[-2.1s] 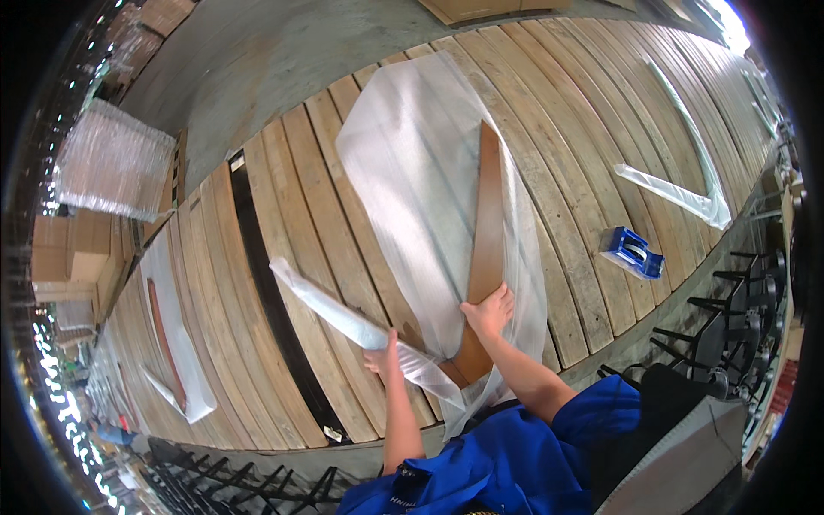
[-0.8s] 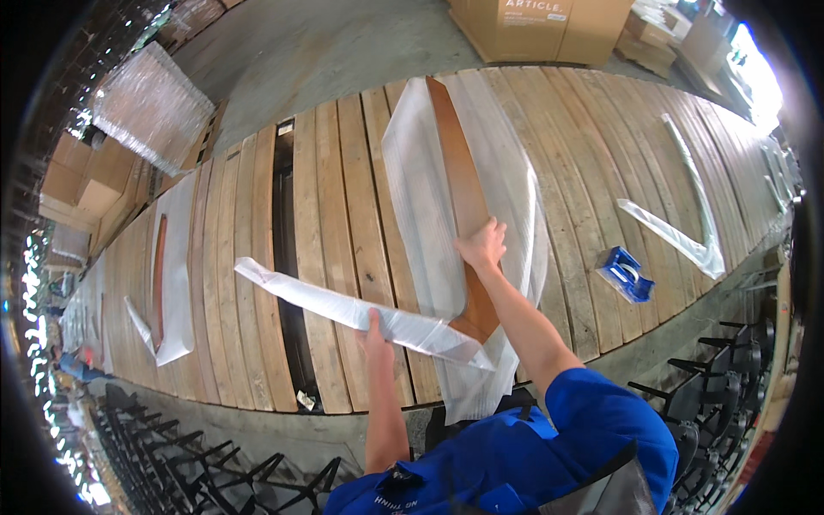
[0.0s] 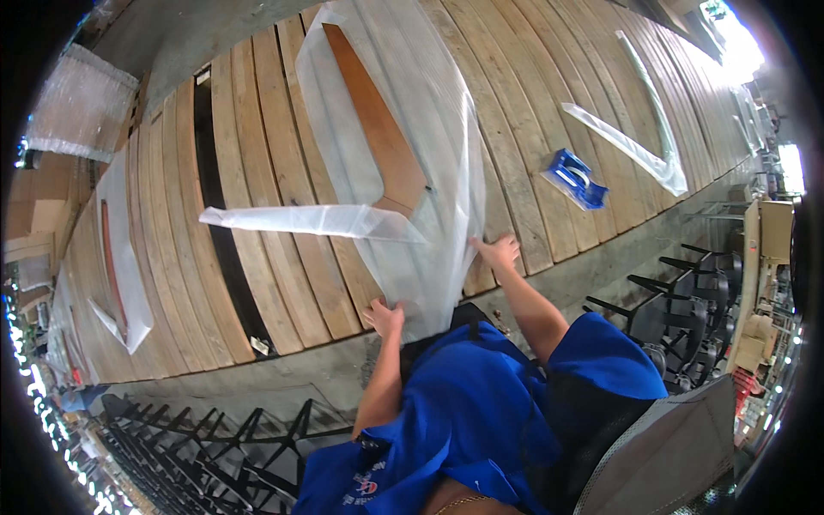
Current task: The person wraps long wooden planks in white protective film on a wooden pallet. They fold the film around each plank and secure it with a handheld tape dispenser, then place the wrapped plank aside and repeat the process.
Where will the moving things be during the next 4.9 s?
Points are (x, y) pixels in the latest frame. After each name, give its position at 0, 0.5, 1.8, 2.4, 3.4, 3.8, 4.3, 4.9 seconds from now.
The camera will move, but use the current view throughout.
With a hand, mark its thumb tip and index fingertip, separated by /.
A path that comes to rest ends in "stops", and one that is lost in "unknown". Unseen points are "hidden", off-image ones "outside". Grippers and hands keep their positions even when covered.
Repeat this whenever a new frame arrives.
V-shaped wooden plank: (390, 148) (390, 148) (390, 148) (390, 148) (363, 112) (341, 81) (276, 104) (231, 192)
white protective film sheet: (418, 161) (425, 170) (403, 127) (358, 143) (357, 120) (374, 73) (359, 14) (255, 51)
left hand: (401, 302)/(378, 299) (395, 308)/(400, 303) (419, 172)/(415, 161) (360, 227)/(347, 209) (413, 176)/(381, 155) (345, 127)/(367, 119) (298, 176)/(309, 146) (285, 218)/(284, 171)
right hand: (470, 241)/(499, 235) (486, 248)/(486, 251) (464, 159)/(474, 161) (392, 233)/(384, 224) (367, 125)/(394, 102) (357, 129)/(387, 95) (344, 19)/(324, 34) unknown

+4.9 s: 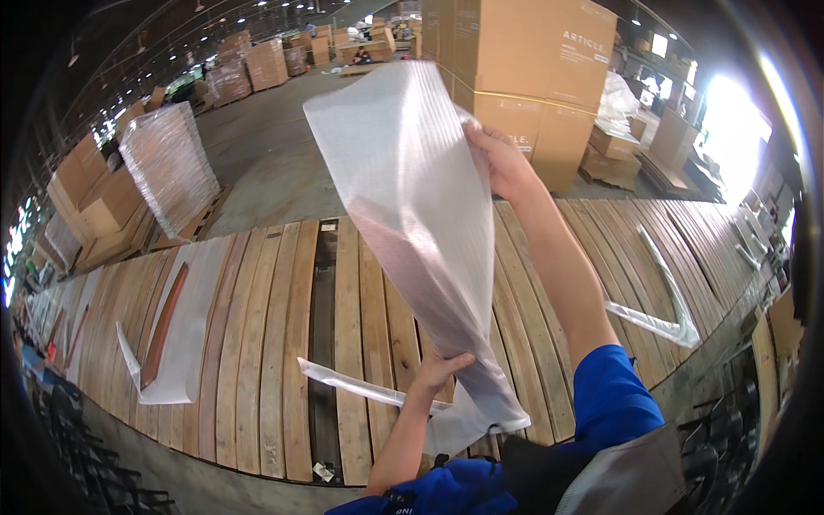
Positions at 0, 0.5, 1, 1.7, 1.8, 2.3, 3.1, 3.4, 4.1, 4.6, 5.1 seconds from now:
V-shaped wooden plank: (451, 328) (458, 309) (476, 320) (440, 341) (438, 338) (412, 336) (420, 405) (433, 391) (423, 422) (413, 427) (422, 417)
white protective film sheet: (431, 238) (456, 253) (423, 244) (391, 266) (386, 268) (386, 285) (345, 358) (407, 379) (425, 421) (410, 424) (420, 416)
blue tape dispenser: (615, 357) (615, 357) (615, 357) (615, 357) (615, 357) (615, 357) (615, 357) (615, 357) (617, 366) (583, 386) (583, 388)
left hand: (471, 356)/(464, 330) (482, 318)/(454, 295) (445, 280)/(453, 268) (374, 313)/(404, 301) (382, 317)/(413, 307) (420, 348)/(407, 313) (354, 376)/(322, 319) (311, 355)/(311, 303) (306, 359)/(274, 310) (263, 393)/(280, 326) (278, 392)/(286, 329)
right hand: (472, 126)/(456, 132) (498, 216)/(495, 213) (329, 264)/(340, 261) (339, 259)/(334, 268) (337, 259)/(331, 269) (417, 251)/(402, 249) (361, 412)/(353, 396) (440, 445)/(436, 440) (600, 372)/(604, 347) (575, 385)/(579, 394) (579, 399)/(577, 407)

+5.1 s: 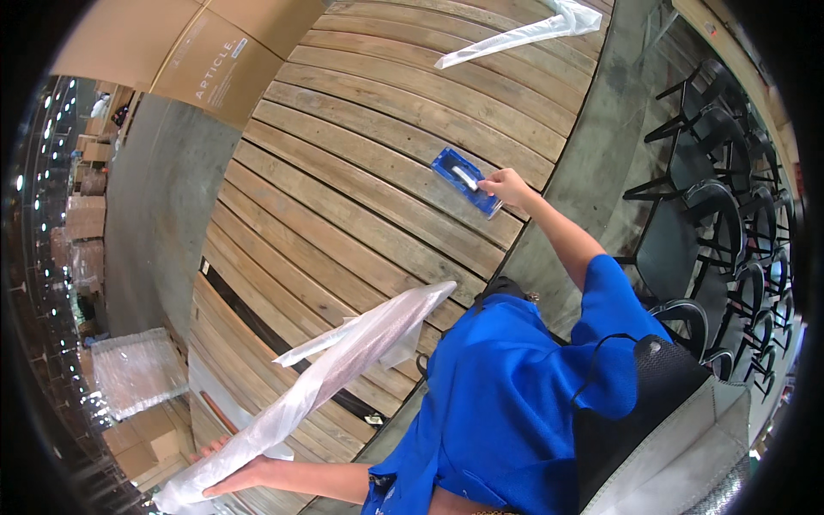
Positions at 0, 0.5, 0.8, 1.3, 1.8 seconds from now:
V-shaped wooden plank: (322, 380) (312, 392) (246, 427) (238, 440) (234, 402)
white protective film sheet: (309, 391) (295, 410) (225, 438) (207, 456) (211, 396)
left hand: (205, 495)/(193, 454) (212, 494)/(199, 453) (212, 471)/(200, 426) (210, 460)/(199, 429) (194, 414)/(186, 386)
right hand: (482, 189)/(489, 196) (512, 219)/(522, 216) (379, 275)/(385, 279) (203, 473)/(219, 453) (334, 344)/(346, 330)

